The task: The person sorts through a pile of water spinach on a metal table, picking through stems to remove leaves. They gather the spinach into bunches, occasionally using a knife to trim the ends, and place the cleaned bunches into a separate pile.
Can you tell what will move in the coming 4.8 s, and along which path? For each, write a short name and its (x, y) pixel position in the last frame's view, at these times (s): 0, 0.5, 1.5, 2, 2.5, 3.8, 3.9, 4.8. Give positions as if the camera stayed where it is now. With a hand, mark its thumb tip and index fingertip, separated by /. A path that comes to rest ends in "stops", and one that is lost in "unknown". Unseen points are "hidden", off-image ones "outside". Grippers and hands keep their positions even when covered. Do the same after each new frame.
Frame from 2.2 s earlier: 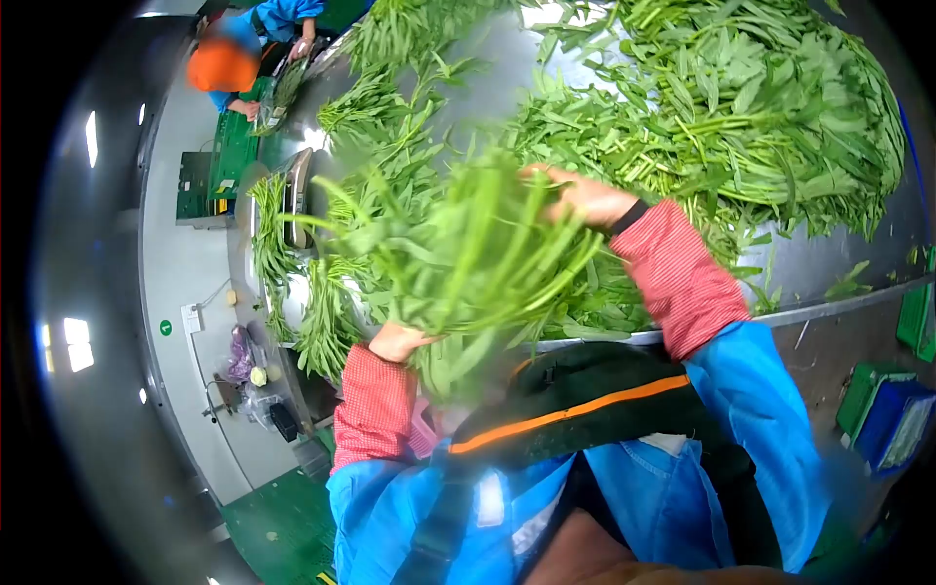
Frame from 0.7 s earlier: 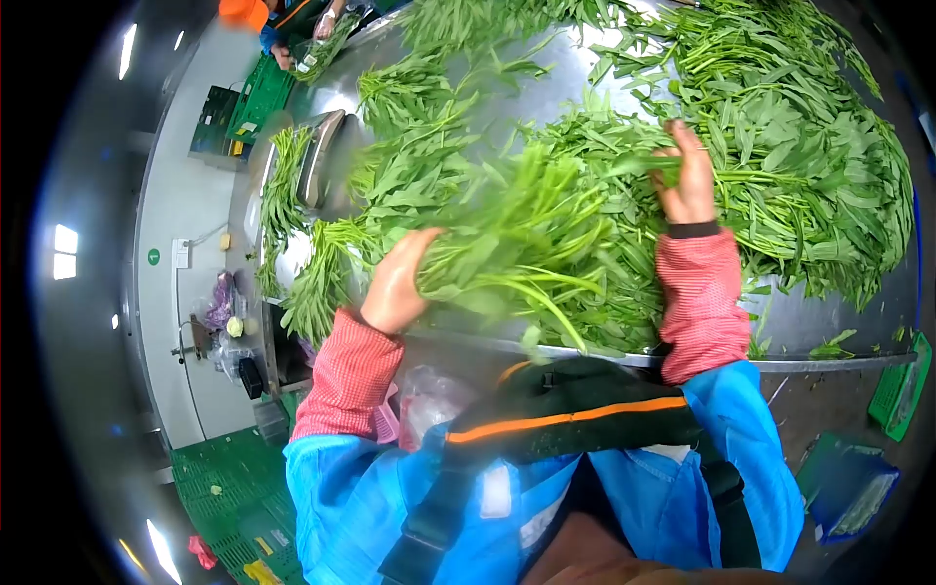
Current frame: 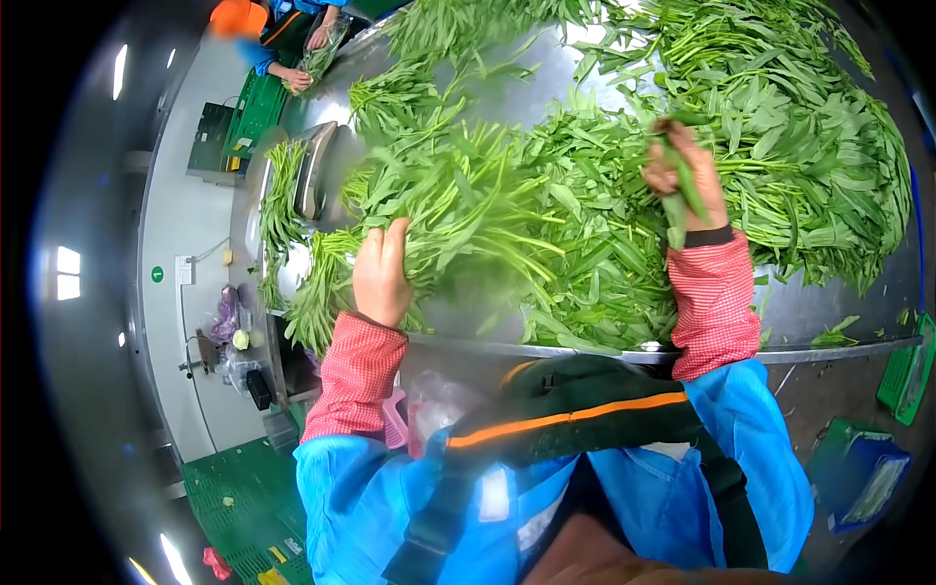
bunch of water spinach: (453, 222) (468, 223) (504, 263) (470, 229) (459, 248) (414, 245) (420, 245) (461, 253)
left hand: (390, 260)/(405, 219) (409, 247)/(421, 217) (438, 258)/(460, 234) (429, 267)/(418, 223) (431, 295)/(442, 273) (403, 301)/(424, 271) (404, 300)/(426, 266) (448, 325)/(455, 278)
right hand: (675, 123)/(650, 120) (664, 132)/(670, 149) (545, 226)/(544, 208) (635, 151)/(629, 138) (603, 155)/(601, 138) (567, 194)/(557, 152) (535, 222)/(520, 196) (532, 189)/(525, 182)

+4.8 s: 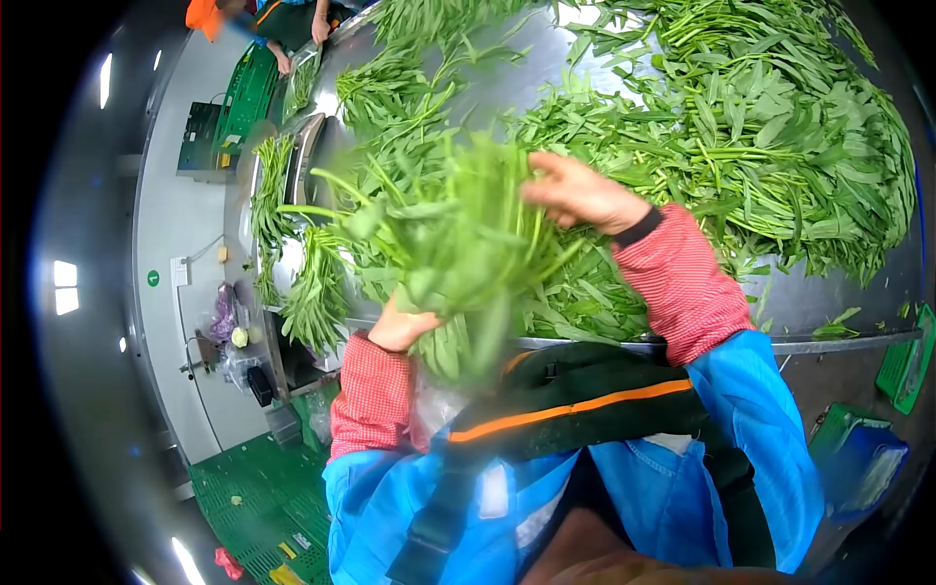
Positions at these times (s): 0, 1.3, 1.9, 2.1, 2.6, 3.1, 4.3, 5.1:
bunch of water spinach: (453, 249) (440, 226) (450, 231) (478, 238) (445, 230) (451, 221) (435, 195) (437, 202)
left hand: (442, 323)/(447, 274) (413, 275)/(395, 241) (412, 278)/(405, 248) (433, 280)/(427, 248) (421, 289)/(424, 265) (437, 272)/(422, 236) (383, 229)/(393, 192) (384, 234)/(393, 199)
right hand: (525, 182)/(517, 174) (551, 145)/(552, 130) (570, 126)/(568, 113) (524, 208)/(510, 190) (544, 173)/(537, 150) (518, 177)/(512, 152) (609, 136)/(603, 129) (643, 134)/(649, 131)

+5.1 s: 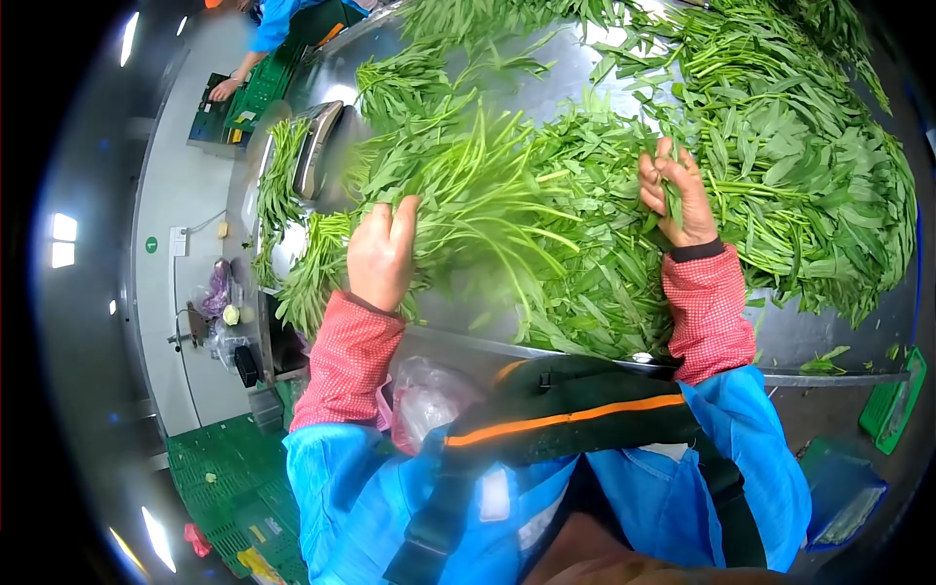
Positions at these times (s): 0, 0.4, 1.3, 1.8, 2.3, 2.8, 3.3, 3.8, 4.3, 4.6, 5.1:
bunch of water spinach: (453, 205) (473, 214) (505, 231) (498, 244) (487, 249) (449, 251) (442, 259) (433, 268) (423, 259) (410, 259) (409, 254)
left hand: (397, 230)/(411, 197) (403, 235)/(422, 199) (440, 243)/(460, 220) (421, 258)/(445, 229) (437, 272)/(435, 239) (432, 295)/(448, 286) (433, 302)/(453, 270) (413, 321)/(443, 284) (416, 302)/(437, 273) (399, 301)/(423, 263) (398, 296)/(421, 266)
right hand: (660, 163)/(666, 160) (594, 166)/(592, 144) (559, 190)/(559, 189) (629, 161)/(624, 145) (656, 123)/(649, 105) (738, 132)/(716, 115) (550, 189)/(563, 181) (600, 150)/(595, 168) (611, 166)/(616, 168) (558, 201)/(568, 156) (574, 172)/(566, 182)

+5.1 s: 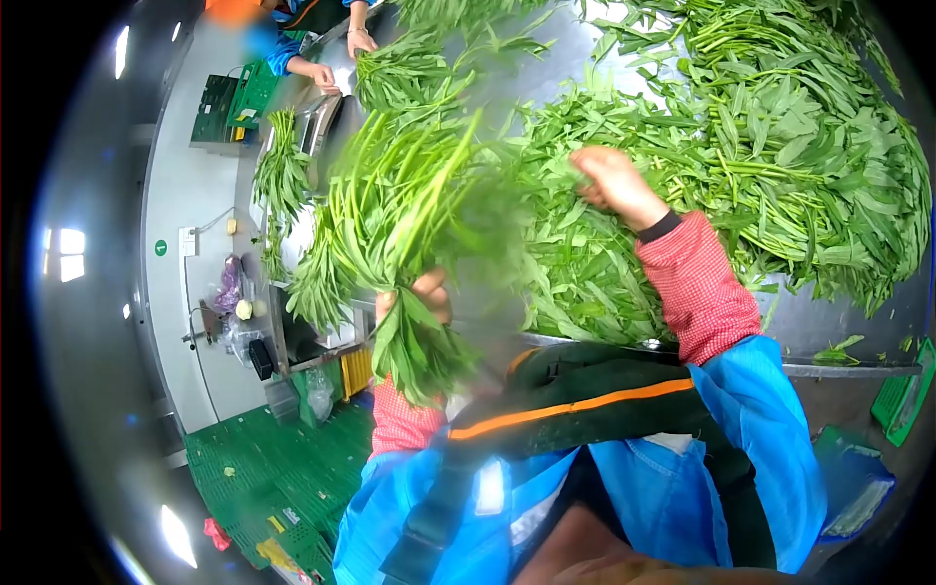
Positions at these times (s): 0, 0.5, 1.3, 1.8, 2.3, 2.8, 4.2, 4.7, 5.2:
bunch of water spinach: (402, 249) (405, 247) (426, 237) (418, 242) (502, 227) (430, 220) (459, 223) (452, 222) (412, 216)
left hand: (393, 292)/(415, 260) (391, 294)/(416, 257) (409, 278)/(442, 249) (411, 280)/(434, 254) (466, 295)/(466, 251) (378, 258)/(386, 228) (400, 254)/(408, 225) (388, 258)/(398, 218) (399, 263)/(396, 237)
right hand: (575, 155)/(567, 164) (559, 150)/(550, 151) (501, 194)/(492, 201) (589, 169)/(591, 182) (542, 164)/(511, 168) (690, 101)/(678, 115) (590, 131)/(582, 140) (544, 199)/(559, 180) (588, 229)/(568, 184)

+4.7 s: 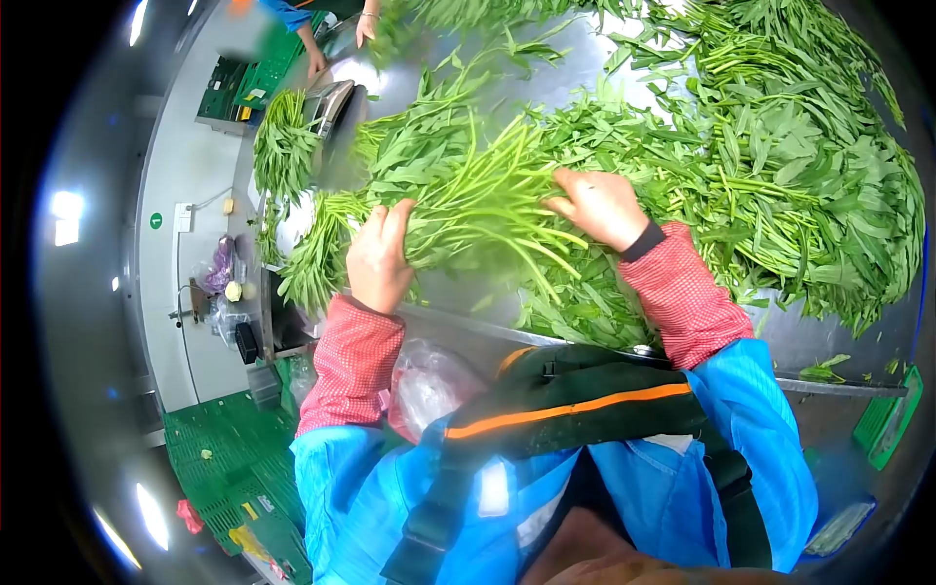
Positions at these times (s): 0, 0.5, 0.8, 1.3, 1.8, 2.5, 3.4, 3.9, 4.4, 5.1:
bunch of water spinach: (461, 212) (422, 205) (415, 209) (436, 226) (483, 194) (576, 228) (570, 241) (551, 217) (391, 179) (337, 213)
left hand: (394, 242)/(409, 202) (402, 250)/(401, 223) (405, 253)/(413, 231) (421, 268)/(428, 234) (479, 253)/(485, 214) (524, 281)/(523, 201) (536, 276)/(495, 185) (532, 235)/(509, 185) (368, 186)/(375, 152) (311, 211)/(315, 192)
right hand: (551, 197)/(567, 181) (591, 231)/(576, 186) (571, 190)/(573, 195) (621, 118)/(609, 124) (539, 170)/(506, 178) (611, 131)/(561, 133) (593, 130)/(540, 144) (549, 119)/(522, 126) (439, 165)/(462, 164) (356, 164)/(360, 162)

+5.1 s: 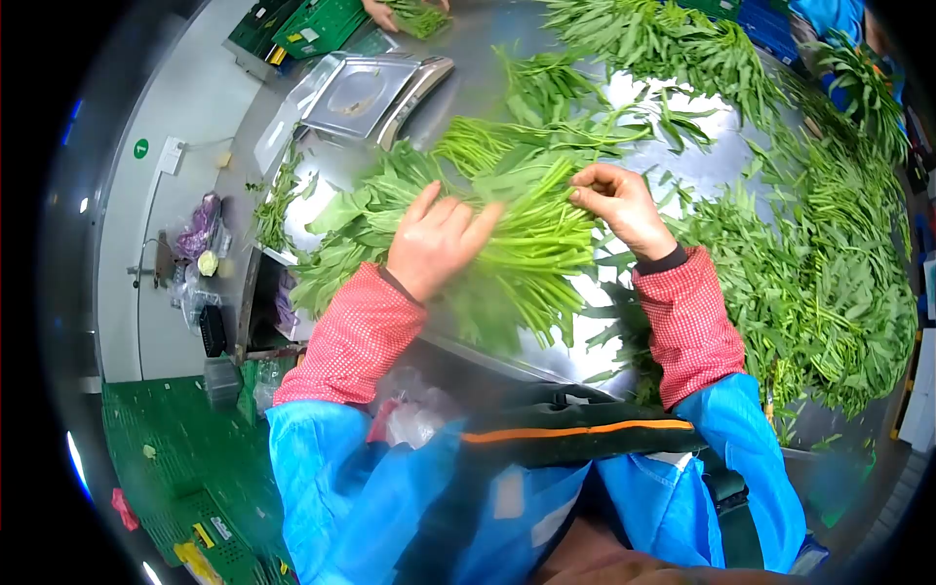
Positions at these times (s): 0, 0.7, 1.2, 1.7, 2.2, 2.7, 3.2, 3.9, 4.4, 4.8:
bunch of water spinach: (468, 234) (328, 69) (343, 106) (360, 103) stops
bunch of water spinach: hidden hidden hidden hidden (811, 353) (811, 353) (825, 339) (824, 324) (852, 309) (852, 304)
left hand: (471, 227)/(497, 205) (325, 85)/(309, 65) (395, 84)/(357, 70) (618, 299)/(638, 262) (714, 375)/(735, 347) (757, 394)/(774, 368) (760, 392)/(775, 368) (787, 398)/(797, 374) (868, 338)/(857, 324) (882, 346)/(882, 328)
right hand: (573, 193)/(572, 190) (579, 206)/(580, 205) (597, 204)/(600, 201) (655, 290)/(664, 260) (815, 357)/(848, 319) (831, 357)/(847, 331) (850, 358)/(859, 341) (848, 342)/(861, 314) (879, 336)/(886, 310) (870, 329)/(885, 302)

